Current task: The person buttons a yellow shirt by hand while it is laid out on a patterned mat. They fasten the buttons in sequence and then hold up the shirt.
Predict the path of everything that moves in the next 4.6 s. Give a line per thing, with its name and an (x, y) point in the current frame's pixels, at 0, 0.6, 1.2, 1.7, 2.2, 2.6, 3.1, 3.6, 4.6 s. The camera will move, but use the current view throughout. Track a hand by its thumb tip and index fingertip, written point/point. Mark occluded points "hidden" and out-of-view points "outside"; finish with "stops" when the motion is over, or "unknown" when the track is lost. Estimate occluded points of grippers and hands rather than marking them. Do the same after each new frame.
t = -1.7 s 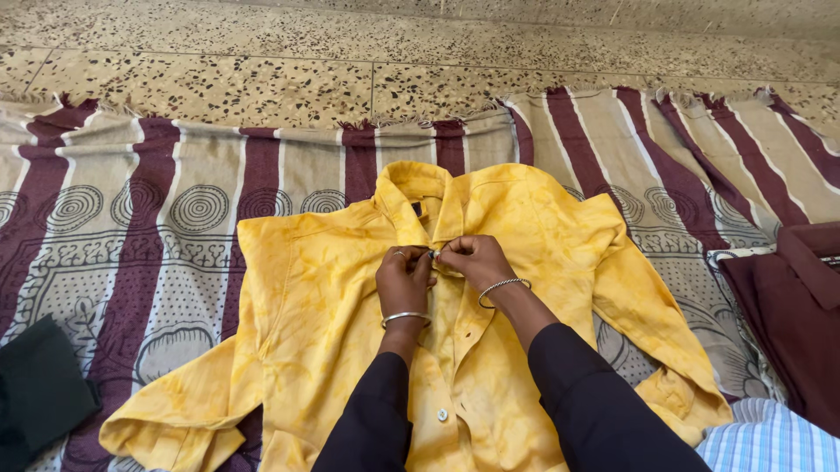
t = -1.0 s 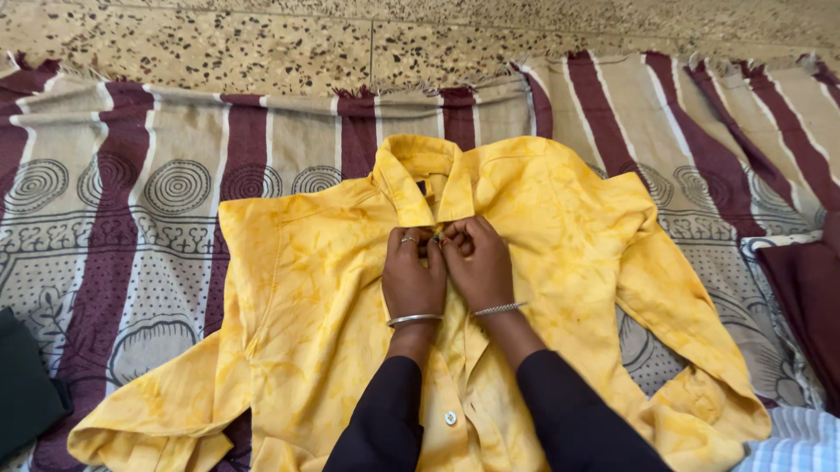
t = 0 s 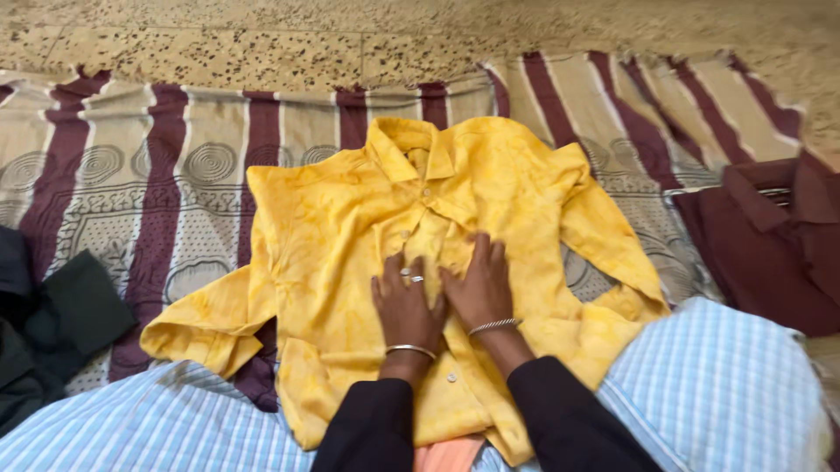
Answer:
yellow long-sleeved shirt: (433, 278) (423, 281) (425, 279) (431, 301) (423, 309) (429, 310) stops
left hand: (444, 289)/(418, 256) (412, 297)/(408, 279) (411, 299)/(408, 289) (422, 311)/(413, 313) (410, 275)/(405, 273) (428, 262)/(423, 259) stops
right hand: (440, 272)/(468, 242) (425, 291)/(438, 287) (429, 296)/(438, 290) (449, 332)/(461, 327) (427, 273)/(441, 263) (441, 265)/(440, 254) (436, 264)/(433, 261) stops

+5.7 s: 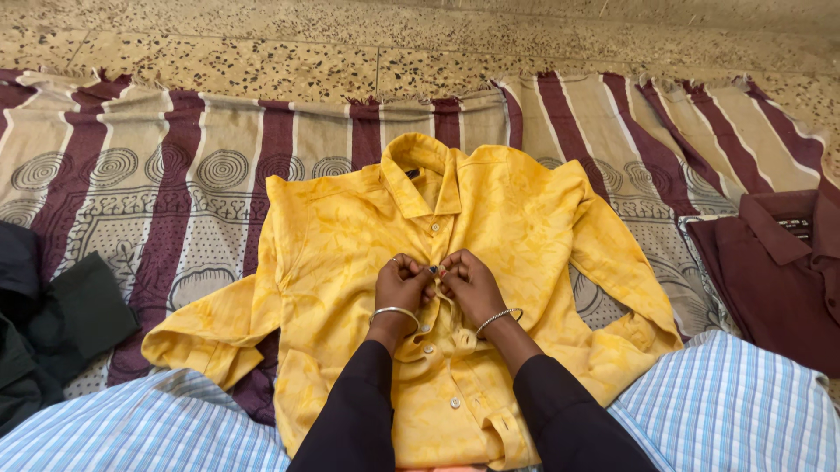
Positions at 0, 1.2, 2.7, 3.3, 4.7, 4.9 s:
yellow long-sleeved shirt: (441, 315) (424, 318) (424, 259) (424, 269) (426, 287) (431, 282)
left hand: (432, 267)/(418, 270) (310, 232)/(309, 226) (298, 280)/(285, 283) (397, 325)/(368, 271) (432, 342)/(431, 327) (423, 331)/(425, 321)
right hand: (441, 274)/(443, 271) (529, 227)/(531, 227) (559, 273)/(571, 258) (487, 298)/(502, 283) (446, 344)/(467, 341) (453, 348)/(461, 332)

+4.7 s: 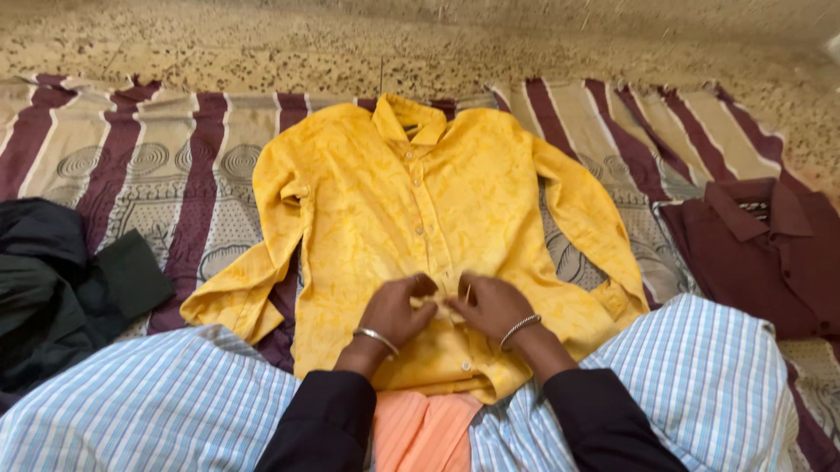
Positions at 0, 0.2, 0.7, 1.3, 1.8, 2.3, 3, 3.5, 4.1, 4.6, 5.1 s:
left hand: (433, 300)/(432, 288) (425, 293)/(427, 285) (414, 236)/(419, 228) (432, 235)/(428, 234) (434, 229)/(434, 228) (430, 235)/(430, 234) (429, 238)/(429, 235) (432, 236)/(429, 236) (427, 237)/(404, 227) (429, 238)/(409, 234) (389, 265)/(377, 250)
right hand: (447, 304)/(466, 303) (453, 308)/(461, 295) (432, 240)/(441, 227) (448, 236)/(445, 231) (446, 239)/(444, 233) (443, 240)/(441, 236) (440, 245)/(441, 238) (442, 246)/(442, 239) (441, 244)/(442, 237) (443, 243)/(443, 238) (455, 259)/(445, 241)

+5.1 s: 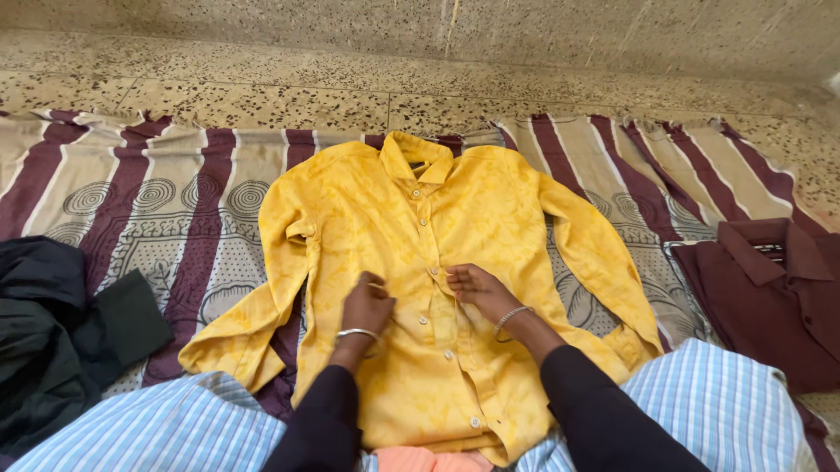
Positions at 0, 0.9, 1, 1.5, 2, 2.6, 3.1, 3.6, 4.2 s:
yellow long-sleeved shirt: (432, 281) (428, 279) (429, 281) (431, 280) (427, 249) (422, 257) (424, 243) (415, 231) (420, 230)
left hand: (392, 298)/(380, 281) (315, 282)/(297, 269) (319, 281)/(294, 268) (310, 263)/(302, 258) (354, 238)/(292, 187) (335, 319)/(296, 317) (364, 297)/(343, 253) (321, 263)/(300, 245) (333, 262)/(329, 236)
right hand: (460, 292)/(450, 273) (535, 269)/(527, 259) (536, 268)/(527, 257) (546, 259)/(533, 254) (529, 232)/(538, 182) (545, 307)/(567, 307) (532, 270)/(527, 255) (525, 255)/(518, 251) (551, 234)/(550, 212)

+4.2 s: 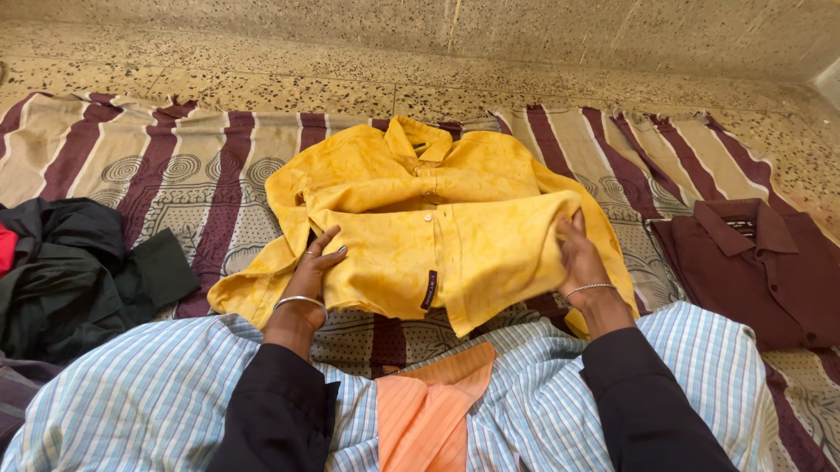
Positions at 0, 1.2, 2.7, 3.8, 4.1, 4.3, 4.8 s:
yellow long-sleeved shirt: (430, 220) (429, 242) (438, 247) (450, 253) stops
left hand: (345, 252)/(340, 227) (345, 342)/(328, 320) (446, 331)/(443, 324) (437, 288)/(435, 287) (441, 284)/(438, 279) (445, 285)/(444, 282) (445, 286)/(447, 282)
right hand: (561, 223)/(560, 201) (564, 309)/(566, 298) (463, 292)/(466, 289) (472, 289)/(475, 283) (472, 281)/(469, 273) (466, 285)/(460, 278) (462, 289)/(458, 279)

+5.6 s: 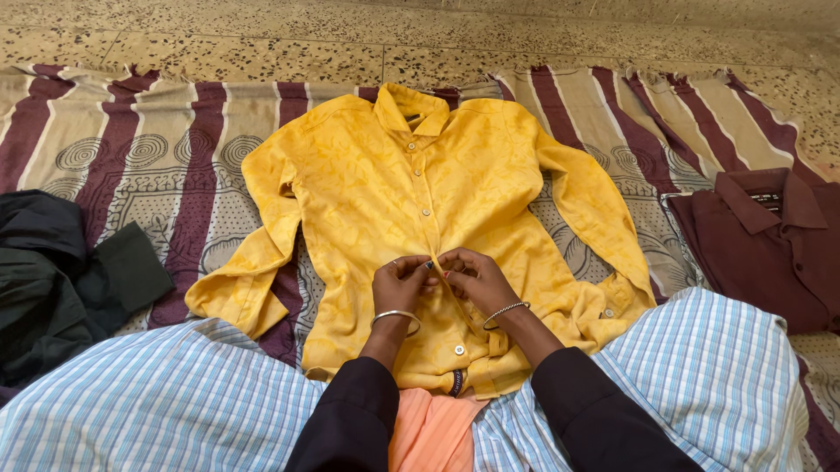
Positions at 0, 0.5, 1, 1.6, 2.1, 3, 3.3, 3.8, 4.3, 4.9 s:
left hand: (427, 265)/(429, 262) (430, 266)/(432, 261) (433, 263)/(435, 261) (430, 268)/(430, 261) (432, 262)/(429, 263) (431, 264)/(421, 261) (416, 266)/(408, 263) (335, 262)/(304, 252) (305, 212)/(294, 207) (353, 260)/(310, 232)
right hand: (444, 276)/(440, 264) (446, 269)/(441, 267) (444, 275)/(442, 271) (446, 272)/(447, 266) (444, 271)/(442, 267) (449, 265)/(454, 265) (465, 262)/(465, 256) (521, 235)/(528, 215) (513, 191)/(511, 193) (526, 234)/(534, 218)

